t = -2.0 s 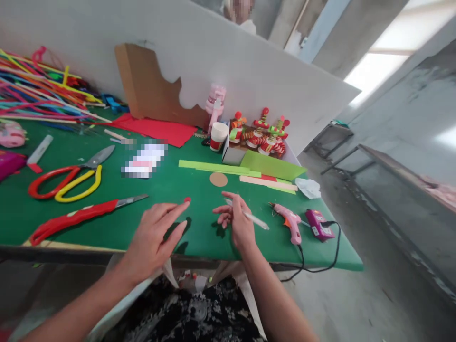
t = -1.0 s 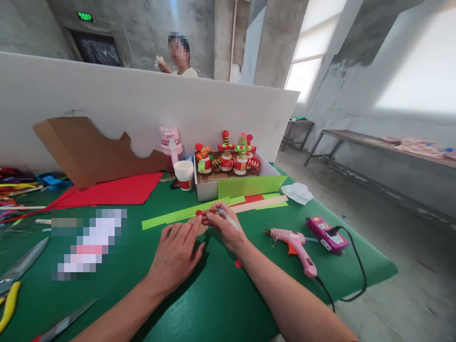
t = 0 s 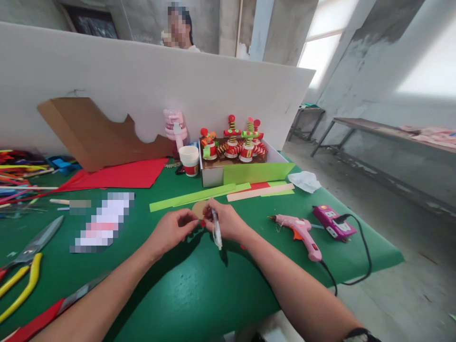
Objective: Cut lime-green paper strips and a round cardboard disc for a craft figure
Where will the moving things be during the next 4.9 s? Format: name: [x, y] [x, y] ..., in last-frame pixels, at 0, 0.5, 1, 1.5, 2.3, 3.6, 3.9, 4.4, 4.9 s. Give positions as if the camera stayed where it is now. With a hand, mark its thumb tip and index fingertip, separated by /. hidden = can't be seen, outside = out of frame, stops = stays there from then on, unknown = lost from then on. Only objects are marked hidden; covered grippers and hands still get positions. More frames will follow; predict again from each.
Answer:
white pen: [217, 229] [214, 235] [222, 214] [224, 214] [223, 218] [241, 202] [258, 203] [262, 270] [262, 262]
small red paper circle: [202, 223] [197, 225] [196, 205] [201, 208] [198, 232] hidden hidden [198, 236] [198, 236]
left hand: [204, 221]/[198, 224] [201, 229]/[197, 231] [197, 207]/[193, 210] [201, 209]/[197, 211] [200, 229]/[196, 233] [223, 270]/[219, 271] [210, 248]/[210, 256] [208, 278]/[217, 270] [217, 304]/[217, 281]
right hand: [206, 223]/[206, 217] [203, 228]/[202, 224] [200, 211]/[209, 204] [201, 209]/[211, 203] [204, 219]/[208, 213] [223, 186]/[228, 193] [239, 181]/[232, 193] [228, 254]/[238, 260] [229, 249]/[240, 262]

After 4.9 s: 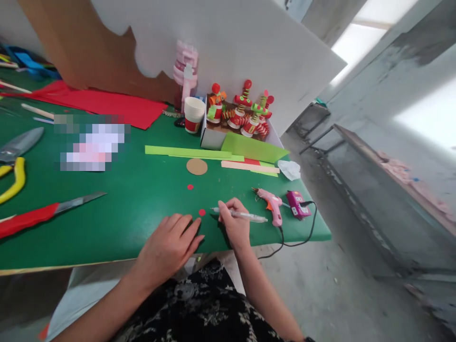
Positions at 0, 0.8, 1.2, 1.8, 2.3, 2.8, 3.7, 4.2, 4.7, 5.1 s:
white pen: [241, 215] [236, 212] [232, 217] [230, 217] stops
right hand: [217, 200]/[223, 212] [213, 199]/[220, 210] [210, 203]/[216, 209] [208, 203]/[214, 211] stops

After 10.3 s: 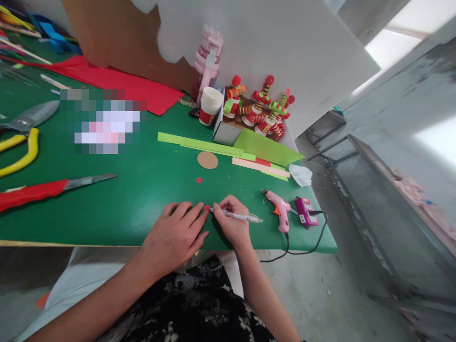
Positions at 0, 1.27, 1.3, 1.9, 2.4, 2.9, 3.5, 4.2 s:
right hand: [215, 203]/[220, 213] [215, 204]/[220, 213] [215, 204]/[220, 213] [220, 194]/[225, 208] [220, 202]/[225, 210] stops

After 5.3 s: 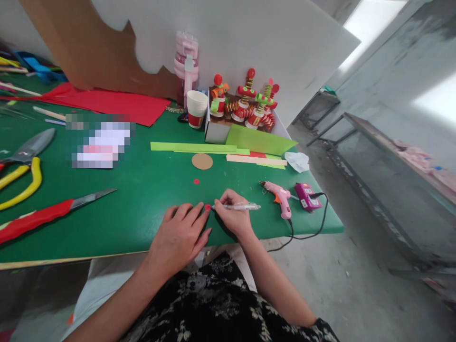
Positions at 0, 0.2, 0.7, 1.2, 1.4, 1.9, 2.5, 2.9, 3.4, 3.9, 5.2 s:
white pen: [236, 207] [236, 207] [237, 206] [235, 207] [235, 206] [235, 206] [235, 207] [235, 207] [241, 202] [230, 233] [238, 204]
left hand: [209, 226]/[210, 209] [209, 226]/[210, 209] [208, 227]/[211, 209] [208, 226]/[209, 209] [208, 226]/[209, 209] [208, 226]/[209, 209] [209, 226]/[209, 209] [209, 226]/[209, 209] [208, 226]/[211, 209] [198, 226]/[202, 213] [210, 228]/[209, 211]
right hand: [216, 200]/[222, 208] [216, 200]/[222, 208] [215, 199]/[221, 206] [214, 199]/[221, 207] [214, 199]/[221, 206] [213, 199]/[220, 206] [213, 200]/[219, 207] [213, 200]/[220, 207] [219, 192]/[221, 200] [211, 215]/[207, 212] [215, 194]/[222, 198]

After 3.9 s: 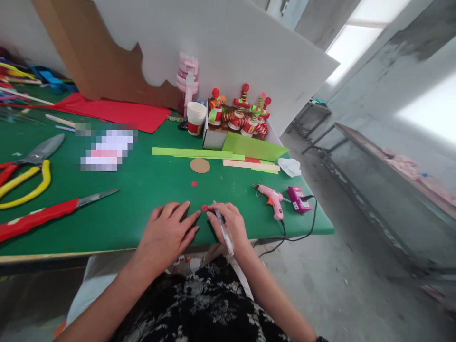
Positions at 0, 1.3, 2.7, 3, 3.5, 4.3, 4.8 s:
white pen: [224, 231] [232, 204] [227, 207] stops
left hand: [195, 225]/[199, 213] [206, 227]/[206, 211] [199, 232]/[200, 218] stops
right hand: [207, 214]/[204, 212] [211, 195]/[218, 199] [205, 202]/[213, 206] [206, 205]/[213, 210] [204, 206]/[211, 211] stops

